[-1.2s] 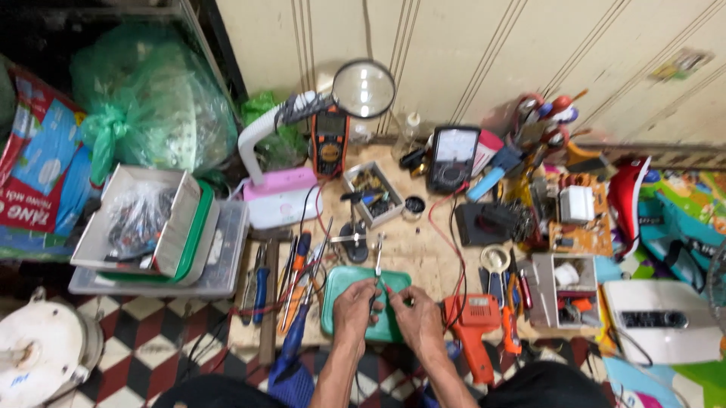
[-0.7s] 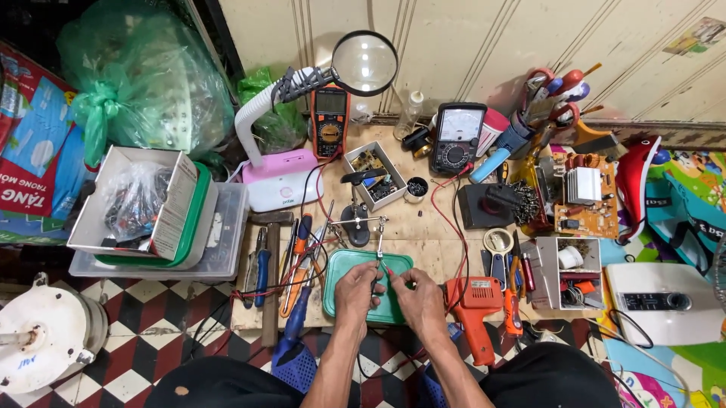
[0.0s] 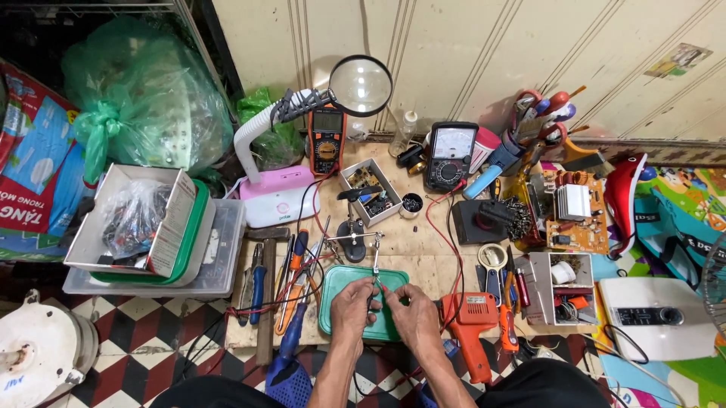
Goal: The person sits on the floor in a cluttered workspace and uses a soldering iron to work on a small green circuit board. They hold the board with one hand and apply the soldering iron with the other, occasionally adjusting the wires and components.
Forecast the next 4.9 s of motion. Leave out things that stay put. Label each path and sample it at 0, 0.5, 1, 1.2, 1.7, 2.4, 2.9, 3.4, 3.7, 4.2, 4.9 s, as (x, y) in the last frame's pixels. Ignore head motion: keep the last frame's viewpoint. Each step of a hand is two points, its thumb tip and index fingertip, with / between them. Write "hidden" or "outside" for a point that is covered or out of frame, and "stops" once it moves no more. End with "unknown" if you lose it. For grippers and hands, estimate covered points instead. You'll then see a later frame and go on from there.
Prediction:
right hand: (388, 291)/(394, 306) (389, 290)/(395, 308) (389, 290)/(396, 307) (389, 291)/(396, 307) (386, 292)/(391, 306) (387, 291)/(391, 305) (386, 291)/(392, 306) (388, 291)/(392, 307) (391, 288)/(389, 291) (391, 284)/(385, 276) (387, 289)/(382, 283)

